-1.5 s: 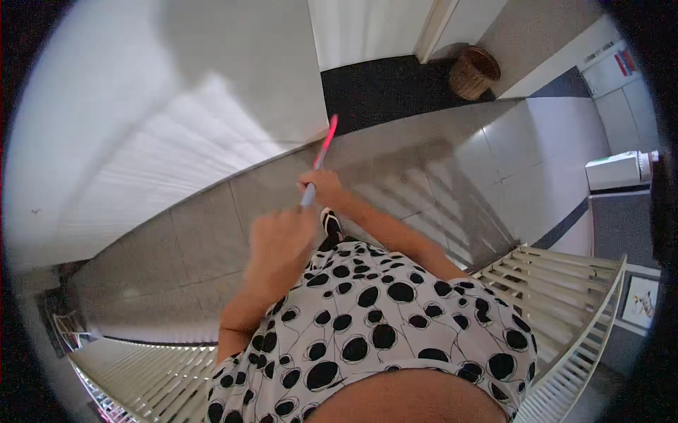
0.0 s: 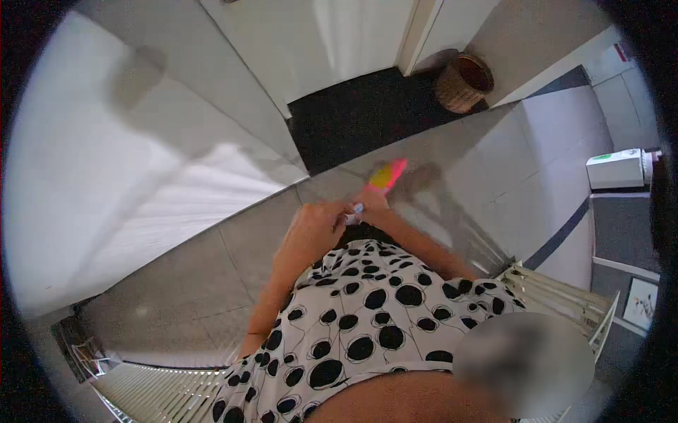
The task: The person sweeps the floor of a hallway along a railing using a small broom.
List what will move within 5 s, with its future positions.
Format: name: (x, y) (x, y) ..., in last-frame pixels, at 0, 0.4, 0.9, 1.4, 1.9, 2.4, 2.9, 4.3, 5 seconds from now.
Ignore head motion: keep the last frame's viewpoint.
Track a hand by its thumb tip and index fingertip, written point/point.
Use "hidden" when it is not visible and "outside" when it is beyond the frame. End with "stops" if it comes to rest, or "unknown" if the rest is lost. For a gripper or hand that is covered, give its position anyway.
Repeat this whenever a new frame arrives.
pink broom with light blue handle: (367, 201) (367, 180) (333, 163) (388, 205) (354, 164) (360, 182) (373, 184) (404, 175) (427, 272)
left hand: (339, 217)/(344, 211) (317, 200)/(320, 186) (347, 193)/(349, 188) (348, 209)/(354, 207) (306, 188)/(311, 179) (352, 199)/(355, 195) (325, 202)/(329, 191) (363, 171)/(362, 156) (437, 267)/(440, 261)
right hand: (354, 212)/(354, 205) (343, 191)/(346, 183) (316, 180)/(321, 173) (375, 213)/(376, 205) (328, 176)/(334, 173) (345, 197)/(346, 186) (355, 197)/(356, 191) (377, 182)/(383, 177) (405, 258)/(411, 257)

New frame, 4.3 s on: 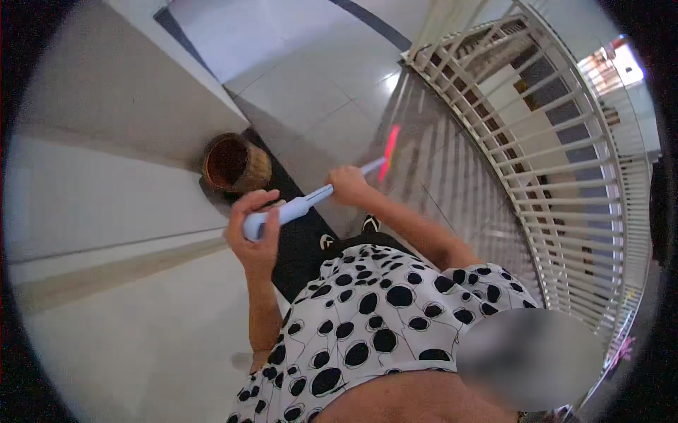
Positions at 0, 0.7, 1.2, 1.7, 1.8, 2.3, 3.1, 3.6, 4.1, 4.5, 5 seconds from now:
pink broom with light blue handle: (343, 183) (420, 259) (412, 205) (431, 246) (421, 238) (412, 193) (421, 245) (387, 202) (412, 242) (375, 206) (389, 235)
left hand: (278, 206)/(272, 193) (417, 257)/(420, 249) (411, 241)/(414, 234) (422, 237)/(423, 231) (416, 239)/(416, 232) (423, 240)/(426, 234) (412, 245)/(413, 239) (387, 235)/(395, 228) (393, 250)/(400, 239) (375, 235)/(381, 228) (367, 243)/(370, 236)
right hand: (332, 194)/(336, 187) (400, 250)/(406, 247) (387, 208)/(390, 201) (411, 239)/(415, 236) (400, 236)/(402, 231) (387, 192)/(390, 187) (408, 243)/(408, 237) (374, 207)/(376, 201) (396, 242)/(401, 238) (368, 212)/(370, 203) (388, 236)/(393, 228)

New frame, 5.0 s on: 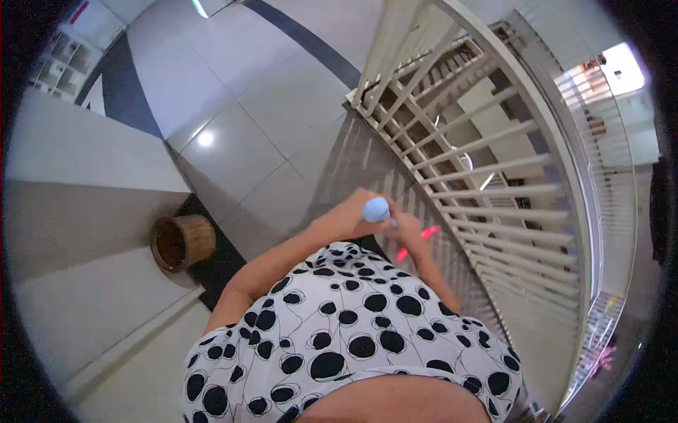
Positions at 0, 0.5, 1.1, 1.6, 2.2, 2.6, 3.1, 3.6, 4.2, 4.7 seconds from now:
pink broom with light blue handle: (395, 224) (330, 189) (314, 209) (274, 230) (258, 241) (323, 226) (277, 250) (238, 242) (296, 216) (237, 233)
left hand: (386, 222)/(389, 216) (340, 211)/(345, 205) (302, 241)/(299, 212) (225, 300)/(222, 283) (244, 278)/(244, 277) (296, 268)/(297, 263) (234, 299)/(227, 292) (225, 274)/(223, 267) (269, 268)/(262, 259) (224, 271)/(218, 266)
right hand: (386, 230)/(391, 222) (324, 187)/(320, 181) (318, 214)/(313, 209) (281, 248)/(276, 247) (267, 248)/(259, 245) (335, 230)/(331, 228) (289, 249)/(283, 249) (248, 251)/(242, 249) (310, 218)/(304, 217) (250, 242)/(246, 239)

